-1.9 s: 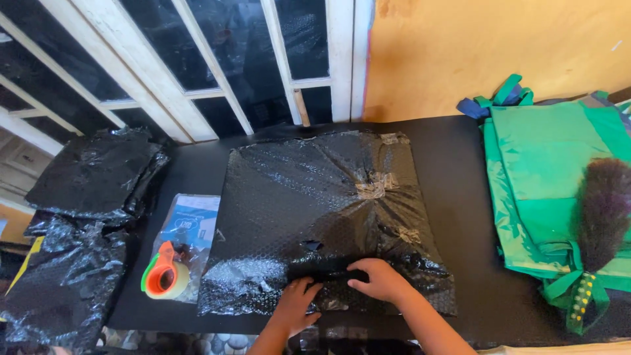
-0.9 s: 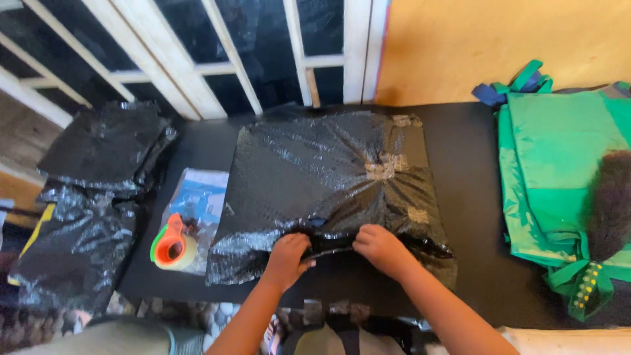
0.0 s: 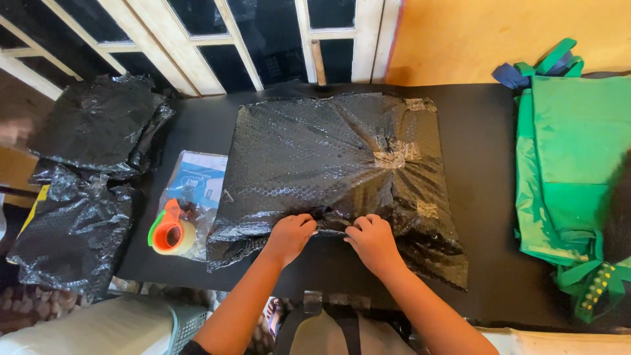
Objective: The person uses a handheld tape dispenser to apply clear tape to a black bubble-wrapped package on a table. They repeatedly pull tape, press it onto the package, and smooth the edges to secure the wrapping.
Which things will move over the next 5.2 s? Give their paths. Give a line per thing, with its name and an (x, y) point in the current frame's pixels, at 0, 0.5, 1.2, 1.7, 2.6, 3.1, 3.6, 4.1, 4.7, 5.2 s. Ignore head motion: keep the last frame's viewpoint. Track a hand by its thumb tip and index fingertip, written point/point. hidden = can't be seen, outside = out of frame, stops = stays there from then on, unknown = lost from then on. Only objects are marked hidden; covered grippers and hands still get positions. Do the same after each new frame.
piece of clear tape: hidden hidden hidden hidden (364, 304) (350, 295) (326, 208) (323, 211) stops
left hand: (315, 229)/(314, 227) (320, 221)/(323, 205) (322, 215)/(326, 211) (313, 213)/(331, 209) (317, 211)/(328, 209) (320, 211)/(322, 209) (321, 211)/(318, 210) (321, 208)/(320, 209) (319, 207)/(317, 205) (321, 204)/(316, 205)
right hand: (348, 238)/(351, 234) (349, 222)/(352, 224) (347, 214)/(346, 211) (345, 217)/(347, 212) (360, 307)/(367, 313) (360, 307)/(363, 305) (326, 213)/(333, 212) (327, 214)/(333, 214) (326, 214)/(332, 216) (333, 208)/(330, 209)

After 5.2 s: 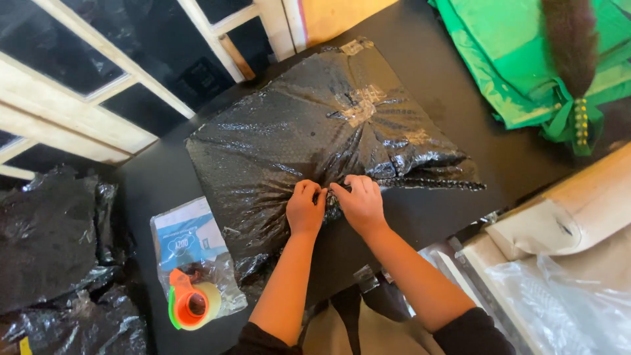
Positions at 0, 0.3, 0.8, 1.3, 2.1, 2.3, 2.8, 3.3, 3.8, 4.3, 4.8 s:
piece of clear tape: (326, 193) (328, 190) (333, 186) (326, 194) (313, 208) stops
piece of clear tape: hidden hidden hidden hidden hidden hidden hidden hidden hidden (412, 253) (387, 261)
left hand: (324, 188)/(319, 192) (332, 192)/(324, 188) (332, 194)/(327, 190) (260, 253)/(257, 246) (251, 281)/(246, 278) (256, 283)/(260, 261) (255, 261)/(254, 257) (234, 254)/(230, 254) (235, 248)/(235, 241) stops
right hand: (338, 185)/(337, 187) (336, 187)/(334, 182) (336, 184)/(333, 182) (335, 194)/(330, 189) (271, 267)/(273, 271) (277, 275)/(284, 280) (243, 252)/(247, 253) (239, 251)/(244, 227) (272, 210)/(275, 211) (406, 258)/(414, 259) (394, 271)/(397, 271)

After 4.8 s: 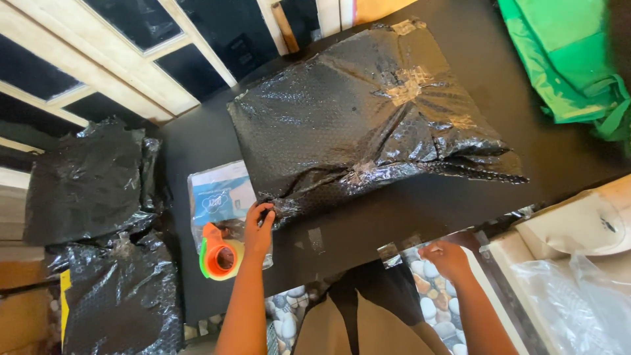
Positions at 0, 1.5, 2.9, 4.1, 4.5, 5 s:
piece of clear tape: (414, 243) (271, 204) (254, 192) (268, 189) stops
left hand: (271, 211)/(270, 205) (273, 214)/(269, 205) (255, 205)/(254, 192) (430, 183)/(457, 165) (443, 178)/(443, 174) (441, 162)/(427, 162)
right hand: (420, 252)/(423, 253) (273, 203)/(278, 204) (363, 188)/(359, 180) (460, 196)/(445, 179) (455, 186)/(455, 176) (464, 156)/(467, 152)

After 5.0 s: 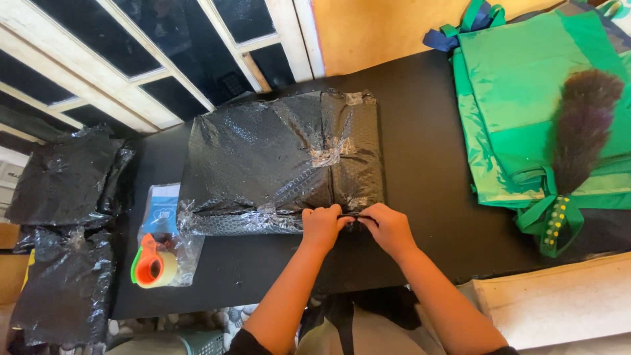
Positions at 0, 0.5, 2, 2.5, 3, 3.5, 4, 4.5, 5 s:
piece of clear tape: hidden hidden (287, 301) (288, 261) (338, 215) (347, 215) (350, 212) (346, 212) (342, 211)
left hand: (350, 219)/(337, 216) (347, 213)/(338, 212) (284, 312)/(285, 316) (282, 254)/(275, 256) (332, 224)/(328, 209) (343, 212)/(344, 195) (349, 217)/(350, 195) (350, 221)/(348, 197) (243, 192)/(223, 178)
right hand: (361, 219)/(362, 216) (358, 208)/(367, 205) (355, 204)/(366, 205) (356, 206)/(366, 206) (358, 210)/(365, 206) (359, 208)/(367, 205) (356, 207)/(368, 205) (398, 185)/(399, 180) (529, 194)/(547, 187)

